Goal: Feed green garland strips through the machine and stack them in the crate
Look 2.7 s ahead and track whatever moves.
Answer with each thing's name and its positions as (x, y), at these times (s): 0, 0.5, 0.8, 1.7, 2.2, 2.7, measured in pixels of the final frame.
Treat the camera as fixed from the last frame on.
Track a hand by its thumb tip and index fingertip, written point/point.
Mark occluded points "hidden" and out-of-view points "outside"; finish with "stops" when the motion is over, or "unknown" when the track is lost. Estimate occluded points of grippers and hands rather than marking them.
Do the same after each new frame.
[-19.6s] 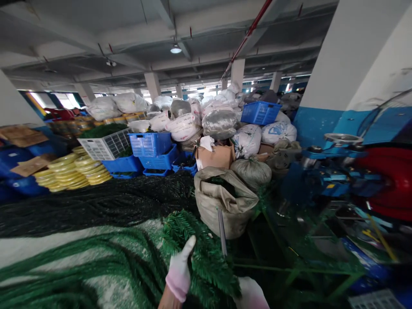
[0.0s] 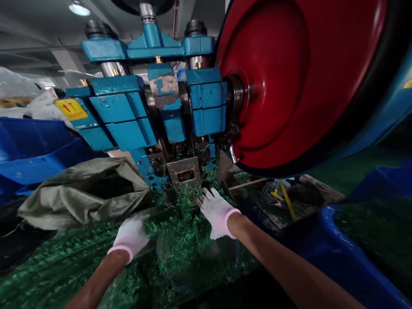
bundle of long green garland strips: (151, 230) (122, 243) (121, 236) (142, 227) (149, 229) (154, 231)
left hand: (147, 230)/(151, 216) (167, 241)/(167, 228) (156, 222)/(155, 226) (176, 211)/(178, 209) unknown
right hand: (211, 240)/(196, 201) (210, 242)/(197, 202) (209, 241)/(198, 204) (206, 244)/(198, 210) (207, 239)/(195, 199) (206, 239)/(196, 202)

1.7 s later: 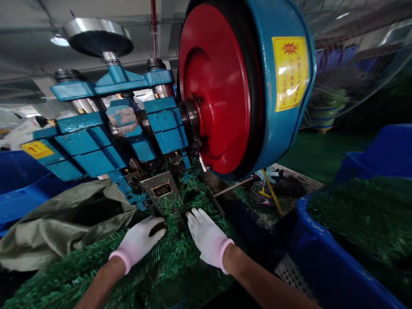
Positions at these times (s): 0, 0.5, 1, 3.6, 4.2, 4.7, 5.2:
bundle of long green garland strips: (129, 249) (137, 250) (144, 251) (150, 240) (142, 248) (137, 246) (131, 256)
right hand: (196, 256)/(186, 221) (197, 250)/(183, 211) (196, 250)/(184, 213) unknown

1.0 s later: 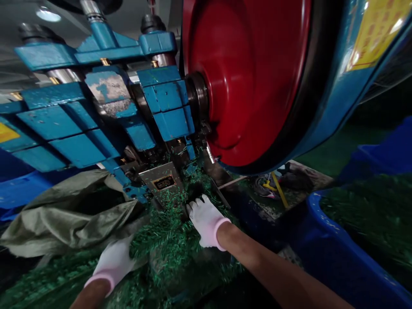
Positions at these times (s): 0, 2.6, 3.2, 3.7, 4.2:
bundle of long green garland strips: (145, 243) (151, 232) (142, 240) (137, 238) (131, 247)
left hand: (136, 254)/(136, 235) (138, 240)/(142, 229) (137, 250)/(145, 222) (117, 254)/(127, 236) (98, 264)/(105, 256)

